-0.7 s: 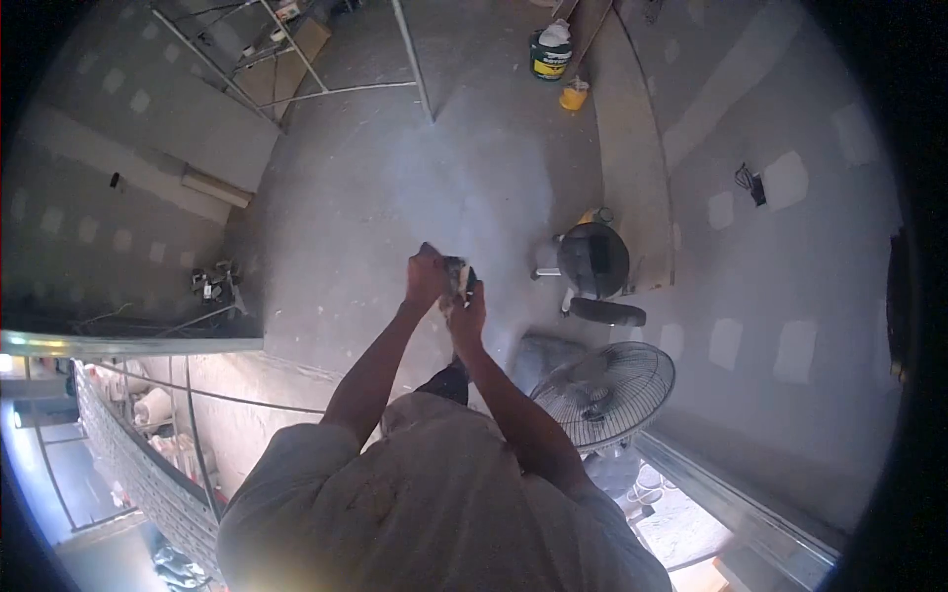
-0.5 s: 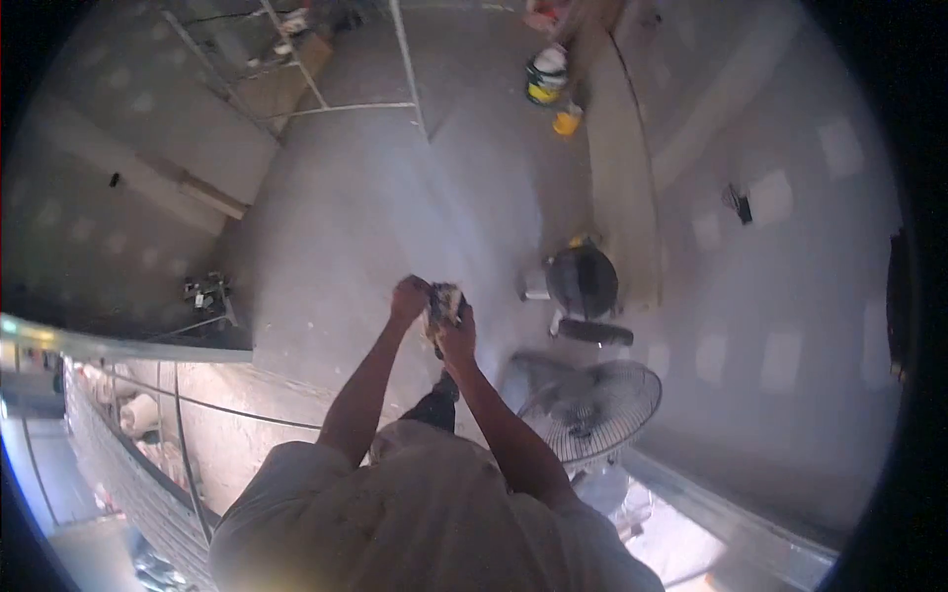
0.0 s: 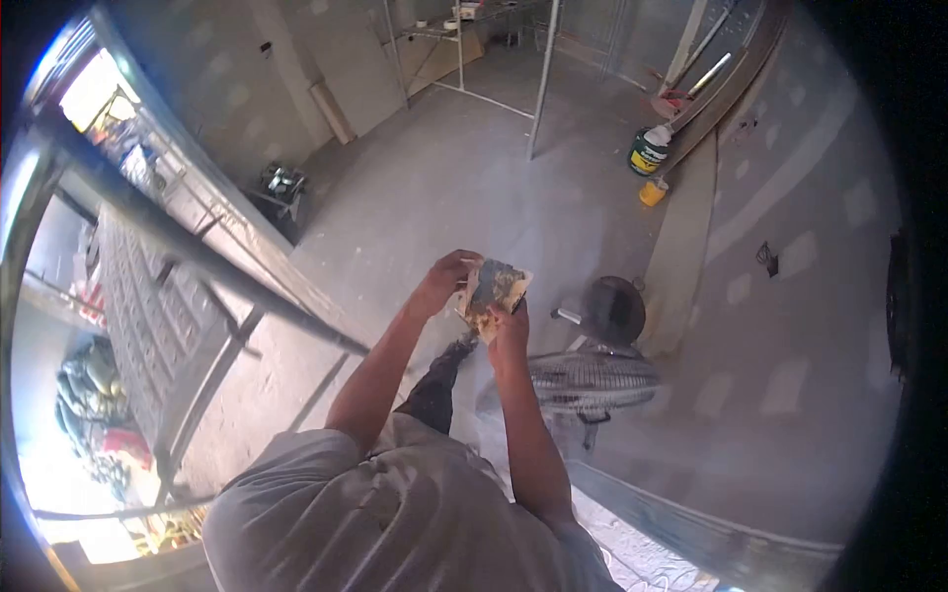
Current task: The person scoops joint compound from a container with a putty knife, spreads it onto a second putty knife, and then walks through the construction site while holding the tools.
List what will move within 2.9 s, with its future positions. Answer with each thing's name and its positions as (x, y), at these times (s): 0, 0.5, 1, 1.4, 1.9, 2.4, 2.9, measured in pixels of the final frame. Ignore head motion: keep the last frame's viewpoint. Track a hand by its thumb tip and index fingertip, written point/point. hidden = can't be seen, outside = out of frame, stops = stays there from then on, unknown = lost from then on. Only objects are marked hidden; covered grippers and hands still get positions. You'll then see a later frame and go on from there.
wide compound-crusted putty knife: (495, 292) (427, 386) (402, 448) (488, 560) outside outside outside
pale strip of tape: hidden (392, 376) (363, 450) (420, 532) (465, 590) outside hidden
left hand: (474, 264)/(482, 263) (380, 356)/(383, 353) (361, 437)/(365, 431) (389, 524)/(391, 523) (477, 587)/(478, 586) outside (405, 458)/(410, 448)
right hand: (494, 304)/(507, 284) (423, 397)/(441, 372) (403, 457)/(418, 433) (493, 572)/(511, 558) outside outside outside

